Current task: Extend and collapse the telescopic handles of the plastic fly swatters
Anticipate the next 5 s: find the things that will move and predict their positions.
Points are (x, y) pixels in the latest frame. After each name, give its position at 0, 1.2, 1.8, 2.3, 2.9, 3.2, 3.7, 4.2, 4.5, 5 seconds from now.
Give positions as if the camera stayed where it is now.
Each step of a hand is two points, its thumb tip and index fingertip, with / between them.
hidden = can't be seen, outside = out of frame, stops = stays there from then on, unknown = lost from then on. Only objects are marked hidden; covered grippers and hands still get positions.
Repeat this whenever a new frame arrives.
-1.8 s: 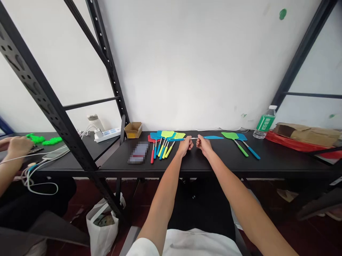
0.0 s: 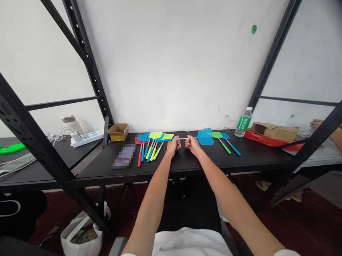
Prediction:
left hand: (179, 136)/(178, 144) (182, 137)/(181, 144) (177, 135)/(175, 142) (176, 135)/(173, 142) (186, 140)/(185, 144) (185, 138)/(184, 145) (180, 137)/(179, 143) (184, 138)/(183, 143) (185, 139)/(185, 143) (182, 137)/(183, 142)

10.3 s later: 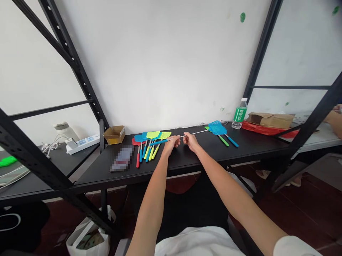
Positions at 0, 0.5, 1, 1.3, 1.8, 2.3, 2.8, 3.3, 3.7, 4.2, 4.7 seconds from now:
left hand: (180, 136)/(180, 142) (183, 139)/(182, 140) (180, 136)/(181, 142) (179, 136)/(180, 142) (175, 135)/(176, 141) (173, 134)/(173, 140) (180, 136)/(181, 142) (181, 136)/(181, 142) (178, 135)/(179, 142) (176, 135)/(178, 142) (179, 136)/(180, 140)

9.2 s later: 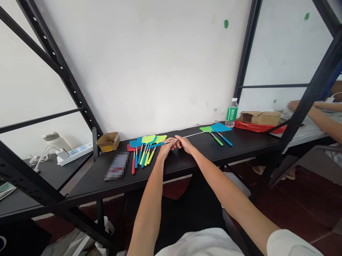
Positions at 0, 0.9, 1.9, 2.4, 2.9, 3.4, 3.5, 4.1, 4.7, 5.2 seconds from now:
left hand: (176, 140)/(177, 142) (172, 137)/(172, 142) (171, 138)/(168, 143) (173, 138)/(173, 144) (174, 138)/(174, 146) (172, 138)/(170, 145) (171, 138)/(169, 145) (170, 137)/(167, 143) (165, 135)/(163, 143) (166, 136)/(165, 144)

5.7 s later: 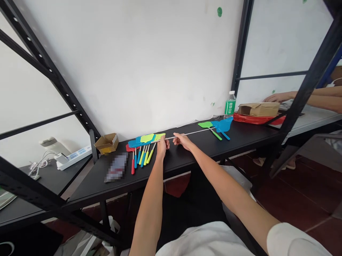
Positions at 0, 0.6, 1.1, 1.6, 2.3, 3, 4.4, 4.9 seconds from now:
blue telescopic fly swatter: (183, 135) (183, 136) (184, 135) (184, 136) (185, 135) (184, 135) (177, 137) (172, 138)

